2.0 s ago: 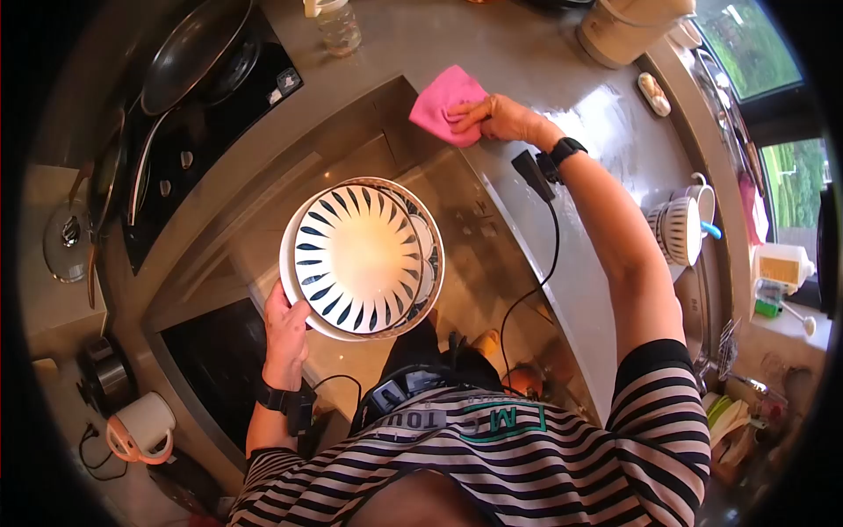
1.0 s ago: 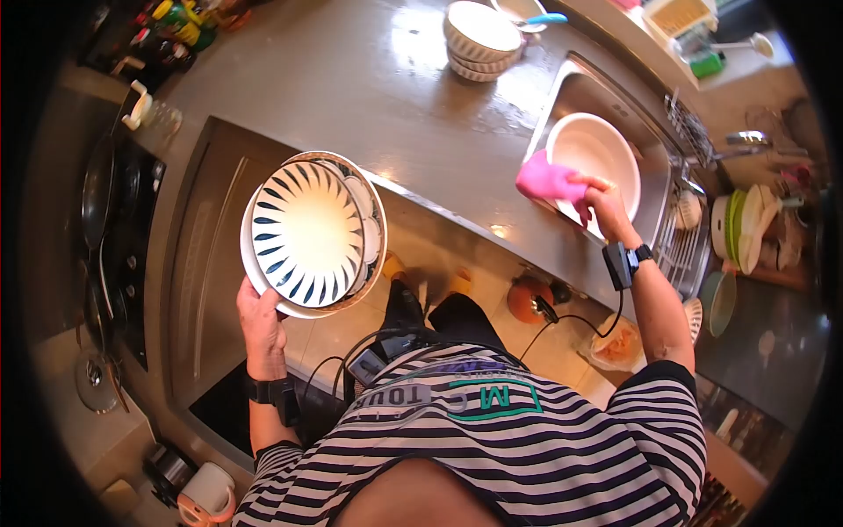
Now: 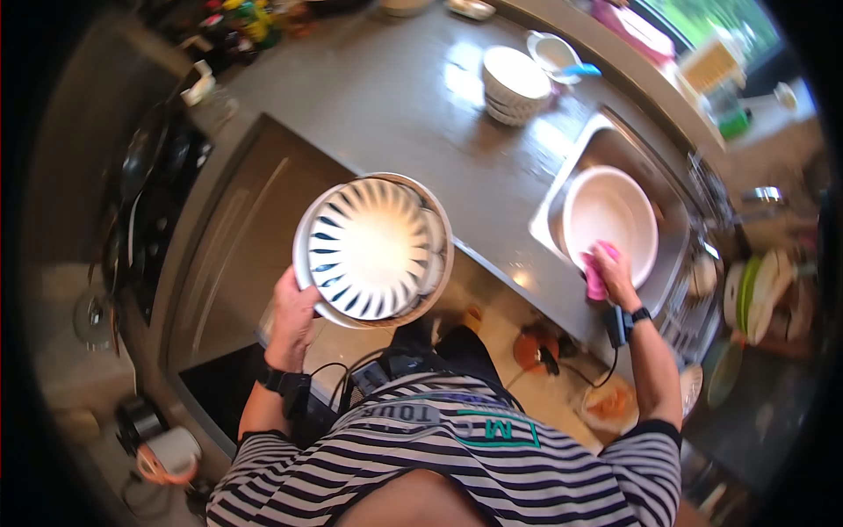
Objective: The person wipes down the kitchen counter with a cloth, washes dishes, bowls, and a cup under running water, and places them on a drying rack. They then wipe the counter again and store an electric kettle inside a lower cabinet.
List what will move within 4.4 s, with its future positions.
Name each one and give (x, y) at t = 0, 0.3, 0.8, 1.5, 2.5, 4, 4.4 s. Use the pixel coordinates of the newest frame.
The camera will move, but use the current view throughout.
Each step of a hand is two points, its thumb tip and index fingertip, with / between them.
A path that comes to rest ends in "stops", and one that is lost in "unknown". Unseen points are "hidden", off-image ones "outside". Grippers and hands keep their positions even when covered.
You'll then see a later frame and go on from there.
stack of patterned plates and bowls: (374, 250) (374, 262) (375, 273) (383, 286) (370, 271) (343, 268) (333, 260)
pink cloth: (598, 270) (594, 277) hidden hidden (579, 237) (434, 106) (421, 34)
left hand: (326, 283)/(321, 259) (322, 299)/(321, 271) (322, 310)/(320, 286) (334, 323)/(332, 298) (318, 309)/(316, 281) (306, 312)/(299, 286) (301, 306)/(289, 280)
right hand: (596, 247)/(592, 246) (593, 266)/(594, 270) (600, 270)/(608, 285) (615, 274)/(622, 291) (601, 228)/(598, 213) (410, 114)/(406, 94) (404, 37)/(400, 29)

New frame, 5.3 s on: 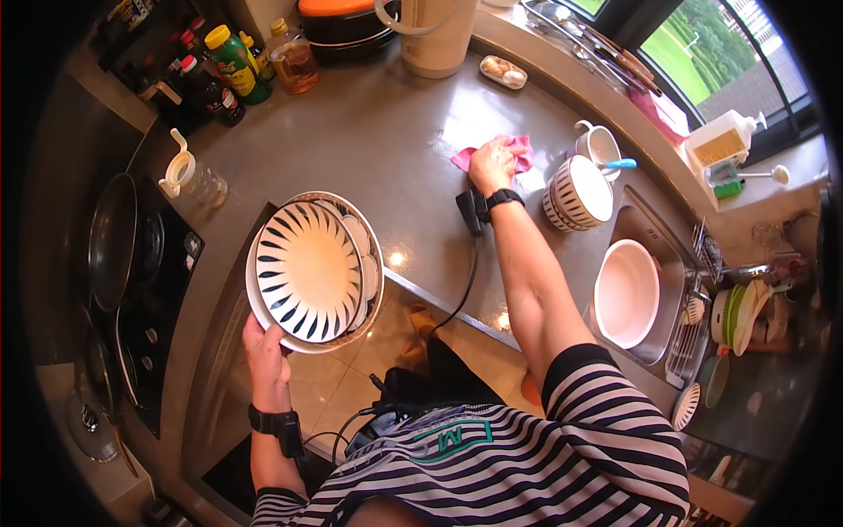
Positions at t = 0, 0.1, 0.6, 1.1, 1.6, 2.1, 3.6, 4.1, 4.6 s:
stack of patterned plates and bowls: (315, 271) (316, 274) (301, 278) (321, 269) (317, 254) (332, 252) (357, 219) (408, 218) (411, 193)
pink cloth: (495, 155) (496, 173) (433, 204) (432, 146) (470, 221) (447, 188) (442, 150) (554, 281) (481, 287)
left hand: (283, 321)/(276, 296) (282, 317)/(277, 292) (277, 318)/(270, 297) (287, 316)/(280, 293) (291, 292)/(287, 271) (302, 289)/(300, 267) (315, 255)/(313, 237) (338, 249)/(339, 229) (365, 210)/(362, 197)
right hand: (490, 151)/(511, 139) (492, 169)/(513, 156) (423, 213)/(421, 192) (419, 142)/(423, 125) (460, 215)/(471, 199) (428, 180)/(433, 168) (414, 159)/(407, 143) (546, 283)/(538, 259) (486, 270)/(482, 260)

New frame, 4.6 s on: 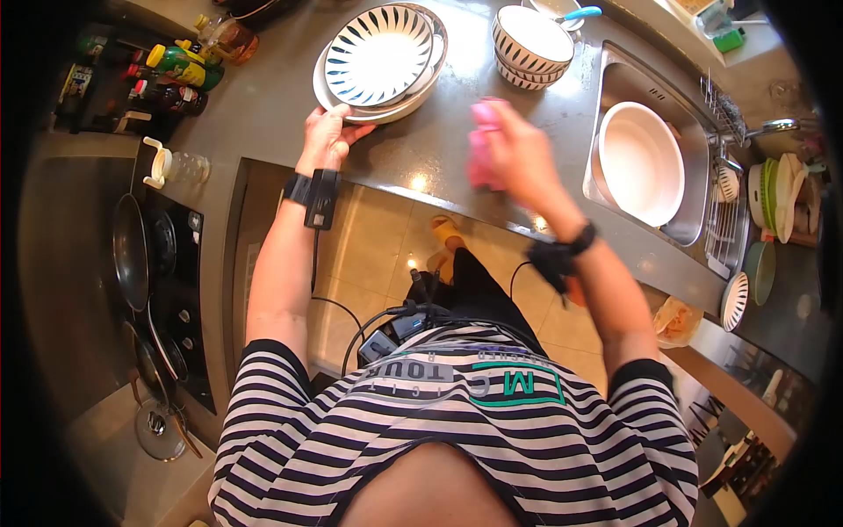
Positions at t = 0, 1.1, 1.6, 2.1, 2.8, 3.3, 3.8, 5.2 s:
stack of patterned plates and bowls: (381, 62) (370, 39) (326, 49) stops
pink cloth: (489, 146) (602, 210) (525, 94) (559, 34) (652, 56) (564, 32) (669, 111) (529, 182)
left hand: (350, 107)/(346, 97) (333, 90)/(339, 78) (351, 155)/(343, 139) (409, 210)/(409, 186) (424, 216)/(426, 185) (427, 218)/(429, 187) (423, 215)/(427, 184) (458, 185)/(467, 154)
right hand: (489, 124)/(484, 117) (591, 203)/(588, 182) (517, 99)/(522, 77) (563, 25)/(561, 18) (636, 43)/(643, 42) (577, 26)/(574, 18) (668, 93)/(672, 95) (518, 219)/(511, 183)

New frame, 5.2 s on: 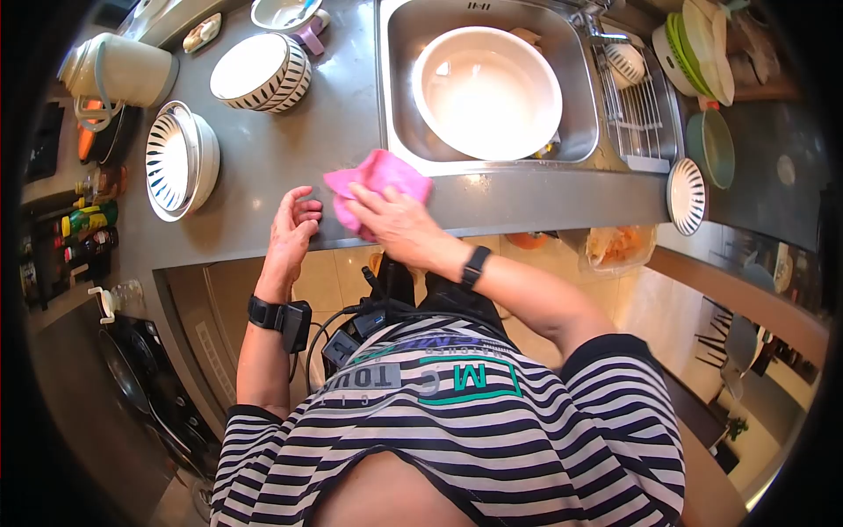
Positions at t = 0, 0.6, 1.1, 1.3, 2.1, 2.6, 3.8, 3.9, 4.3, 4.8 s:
pink cloth: (377, 188) (618, 137) (424, 160) (522, 140) (414, 179) (461, 100) (407, 136) (407, 128) (425, 152) (417, 179)
left hand: (314, 225)/(313, 191) (320, 210)/(324, 189) (333, 202)/(337, 179) (330, 196)/(333, 173) (363, 176)/(370, 152) (361, 159)/(371, 138) (404, 108)/(427, 115) (409, 113)/(420, 112) (416, 133)/(416, 142) (444, 182)/(449, 172)
right hand: (383, 227)/(357, 200) (622, 143)/(618, 129) (429, 146)/(425, 149) (553, 126)/(545, 120) (412, 182)/(418, 158) (472, 111)/(467, 73) (408, 134)/(412, 139) (404, 115)/(413, 118) (425, 127)/(416, 124) (400, 154)/(389, 147)

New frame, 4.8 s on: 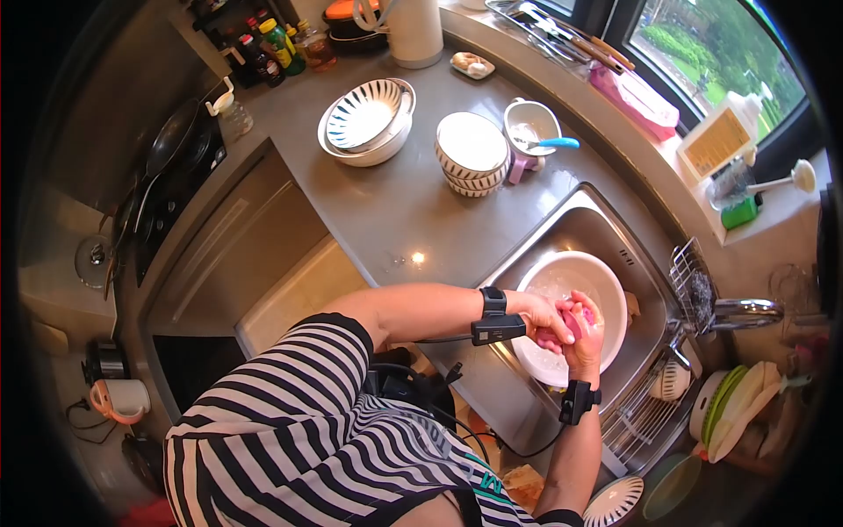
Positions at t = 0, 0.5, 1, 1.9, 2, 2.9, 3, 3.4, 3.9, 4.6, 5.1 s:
pink cloth: (568, 323) (579, 290) (563, 274) (522, 235) (526, 237) (521, 224) stops
yellow and silver scouring sponge: (558, 390) hidden hidden (556, 370) (561, 372) (536, 302) (555, 304) (551, 326) (570, 359) (560, 370) (564, 356)
left hand: (575, 338)/(574, 334) (566, 323)/(563, 317) (553, 329)/(547, 325) (463, 232)/(472, 195) (468, 234)/(478, 199) (461, 250)/(480, 225) (463, 251)/(480, 226) (465, 256)/(482, 232) (462, 252)/(482, 230) stops
right hand: (577, 304)/(571, 293) (572, 275)/(562, 287) (570, 287)/(560, 301) (565, 378)/(560, 375) (571, 380)/(566, 378) (549, 310)/(551, 286) (563, 308)/(570, 286) (549, 331)/(557, 315) (570, 349)/(576, 355) (559, 367)/(561, 369) (566, 354)/(563, 364)

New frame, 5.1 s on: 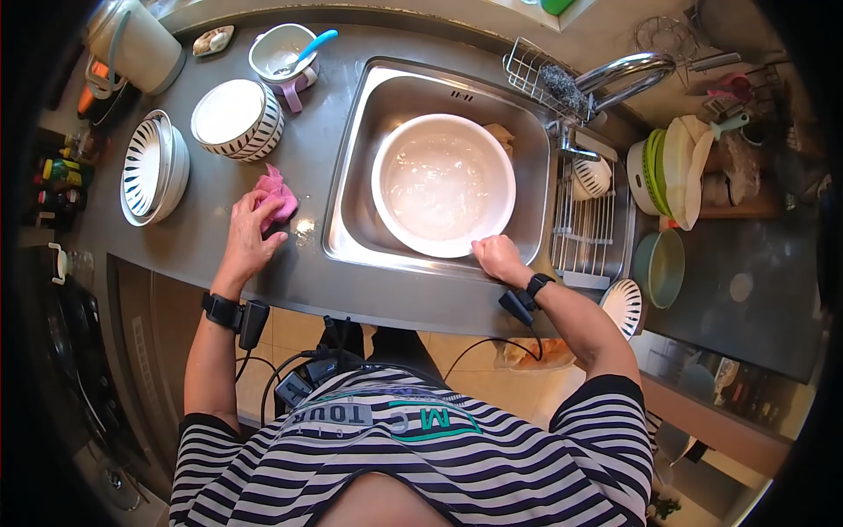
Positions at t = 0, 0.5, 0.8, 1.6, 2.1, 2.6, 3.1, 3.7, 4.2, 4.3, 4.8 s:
yellow and silver scouring sponge: (476, 246) (532, 81) (534, 61) stops
beige dishrag: (501, 137) (501, 137) (501, 137) (510, 130) (437, 183) (430, 203) (425, 201) (428, 212) (426, 200) (424, 198) hidden
left hand: (279, 240)/(279, 201) (276, 248)/(275, 211) (279, 249)/(277, 210) (272, 256)/(270, 216) (295, 224)/(295, 191) (387, 201)/(390, 203) (413, 174)/(434, 181) (454, 218)/(452, 213) (444, 232)/(444, 224) (441, 229)/(440, 225) (434, 243)/(428, 243)
right hand: (474, 245)/(481, 254) (504, 83)/(531, 70) (511, 89)/(525, 79) (537, 129)/(528, 124) (455, 186)/(461, 170) (445, 204)/(445, 206) (415, 213)/(426, 202) (434, 192)/(430, 188) (422, 172)/(410, 177) (420, 172)/(409, 183) (420, 187)/(414, 206)

